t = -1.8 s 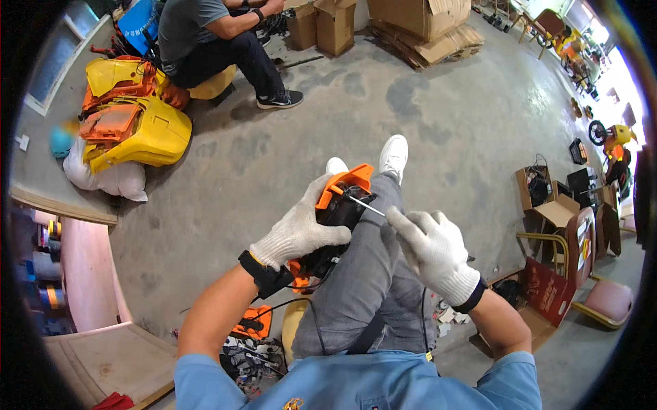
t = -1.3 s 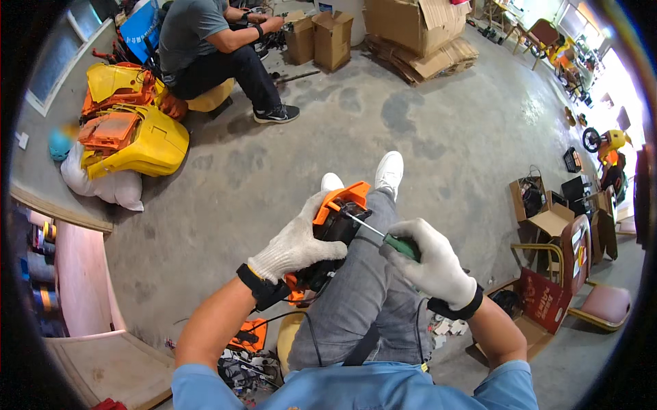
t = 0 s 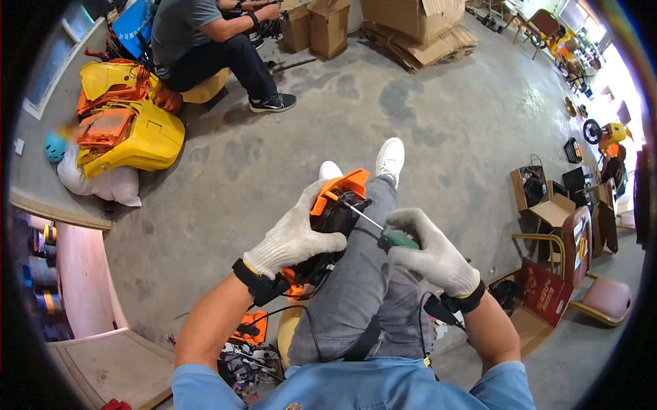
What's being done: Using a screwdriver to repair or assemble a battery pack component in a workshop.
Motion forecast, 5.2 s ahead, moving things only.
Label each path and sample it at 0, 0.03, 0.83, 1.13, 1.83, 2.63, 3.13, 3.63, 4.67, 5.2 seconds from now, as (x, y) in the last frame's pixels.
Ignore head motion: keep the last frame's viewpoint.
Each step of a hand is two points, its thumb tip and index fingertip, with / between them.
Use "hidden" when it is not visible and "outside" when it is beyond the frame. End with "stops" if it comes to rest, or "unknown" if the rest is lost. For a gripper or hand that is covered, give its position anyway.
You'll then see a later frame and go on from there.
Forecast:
orange and black battery pack housing: (326, 228) (327, 228) (328, 227) (326, 227) (347, 254) (335, 263) stops
green-handled screwdriver: (385, 232) (385, 231) (387, 227) (377, 222) (391, 256) (398, 254) (395, 258) (384, 254) (395, 253) (399, 260)
left hand: (344, 245)/(325, 185) (344, 245)/(324, 184) (339, 246)/(324, 178) (339, 248)/(320, 182) (360, 283)/(354, 202) (350, 282)/(332, 203) (353, 280)/(334, 202) (347, 283)/(318, 206) (346, 281)/(332, 203) (348, 280)/(333, 202)
right hand: (394, 243)/(387, 223) (393, 244)/(388, 221) (400, 248)/(395, 219) (398, 245)/(380, 214) (420, 282)/(396, 257) (419, 278)/(406, 248) (413, 271)/(394, 244) (413, 279)/(395, 249) (419, 272)/(401, 249) (412, 279)/(400, 243)

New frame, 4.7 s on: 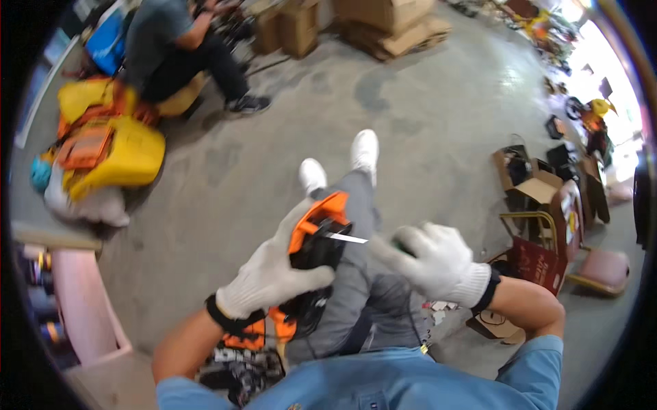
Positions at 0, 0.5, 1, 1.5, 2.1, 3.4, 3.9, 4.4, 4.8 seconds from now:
green-handled screwdriver: (372, 243) (377, 250) (365, 245) (376, 242) (376, 248) (354, 243) (361, 244) (367, 244) (372, 245)
right hand: (400, 260)/(377, 239) (392, 268)/(376, 233) (392, 261)/(367, 235) (405, 261)/(384, 236) (393, 262)/(383, 231) (389, 266)/(362, 242) (383, 255)/(363, 241) (393, 260)/(366, 240) (385, 252)/(366, 242)

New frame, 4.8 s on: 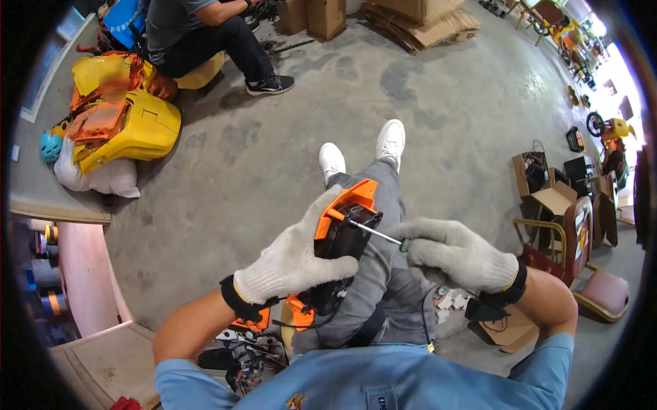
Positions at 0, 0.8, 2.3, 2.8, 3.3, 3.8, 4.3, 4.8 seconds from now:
orange and black battery pack housing: (337, 247) (336, 248) (281, 171) (299, 181) (313, 225) (329, 241) (325, 205) (324, 211)
green-handled screwdriver: (400, 243) (398, 243) (385, 221) (395, 227) (393, 242) (391, 255) (390, 247) (387, 255)
left hand: (353, 266)/(330, 187) (352, 265)/(331, 187) (262, 172)/(288, 141) (299, 204)/(303, 149) (266, 248)/(251, 140) (284, 236)/(275, 158) (327, 252)/(333, 188) (343, 252)/(331, 193)
right hand: (414, 252)/(393, 239) (412, 250)/(389, 237) (364, 235)/(346, 200) (370, 243)/(357, 202) (391, 268)/(372, 221) (382, 281)/(361, 237) (377, 272)/(351, 228) (365, 281)/(354, 236)

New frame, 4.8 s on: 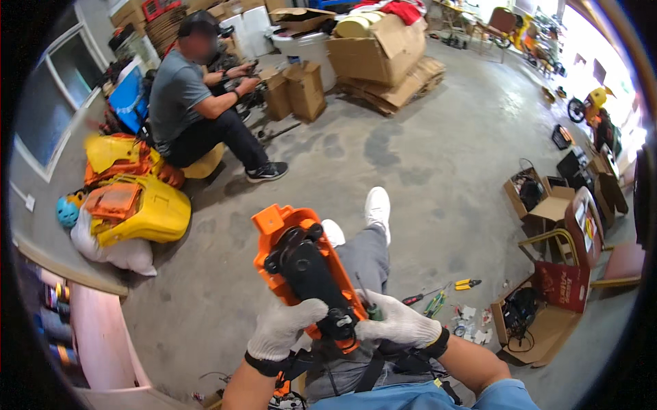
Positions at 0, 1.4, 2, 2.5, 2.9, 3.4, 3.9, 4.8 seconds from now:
orange and black battery pack housing: (310, 277) (266, 297) (286, 297) (297, 288) (308, 299) (285, 309) (265, 302) (299, 277)
green-handled screwdriver: (371, 305) (476, 302) (446, 342) (441, 336) (438, 331) (438, 313) (438, 295) (453, 282)
left hand: (323, 304)/(314, 262) (275, 304)/(253, 269) (305, 311)/(289, 279) (313, 314)/(304, 285) (328, 317)/(317, 289) (295, 316)/(285, 300) (282, 317)/(272, 309) (311, 283)/(291, 266)
right hand: (352, 328)/(342, 294) (469, 305)/(468, 306) (442, 344)/(441, 346) (434, 337)/(435, 340) (431, 334)/(432, 339) (451, 328)/(453, 325) (431, 297)/(435, 299) (442, 282)/(442, 284)

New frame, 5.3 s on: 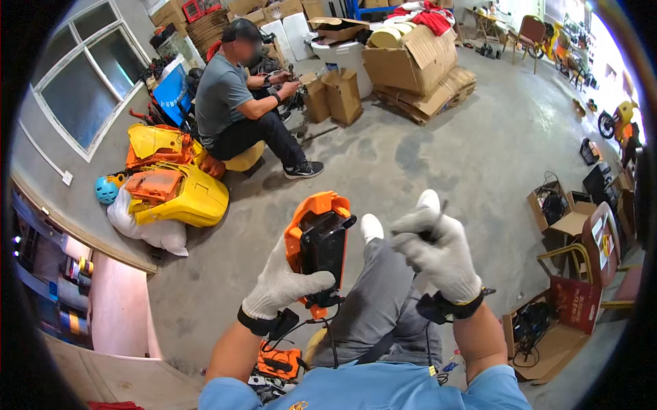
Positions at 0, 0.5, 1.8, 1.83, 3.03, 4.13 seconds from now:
orange and black battery pack housing: (319, 249) (330, 245) (356, 272) (354, 272) (354, 276) (338, 260)
green-handled screwdriver: (435, 228) (402, 232) (418, 262) (416, 262) (415, 264) (402, 254)
left hand: (333, 279)/(322, 225) (341, 282)/(324, 232) (355, 306)/(348, 245) (353, 305)/(345, 244) (363, 304)/(360, 245) (348, 292)/(332, 227)
right hand: (398, 241)/(396, 228) (366, 239)/(369, 231) (393, 268)/(393, 257) (392, 268)/(392, 258) (390, 279)/(385, 268) (372, 265)/(369, 252)

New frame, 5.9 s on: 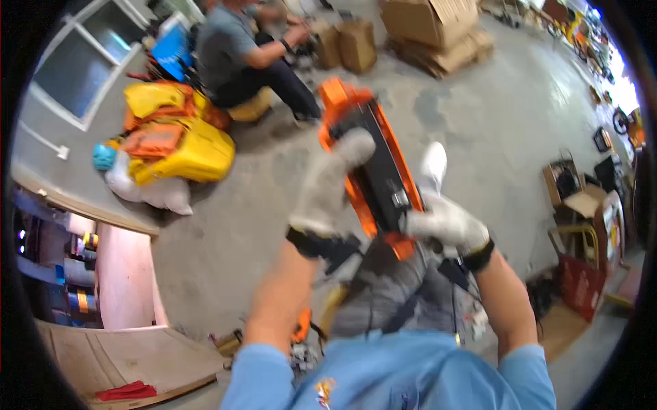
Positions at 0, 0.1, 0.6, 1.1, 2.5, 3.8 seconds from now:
orange and black battery pack housing: (372, 167) (379, 163) (418, 140) (425, 129) (397, 132) (404, 154)
left hand: (365, 137)/(364, 121) (374, 133)/(380, 121) (417, 203)/(414, 164) (435, 202)/(419, 176) (397, 198)/(377, 154) (378, 168)/(366, 123)
right hand: (399, 224)/(383, 205) (407, 220)/(395, 208) (430, 190)/(419, 202) (423, 201)/(404, 171) (454, 195)/(456, 176) (419, 194)/(427, 148)

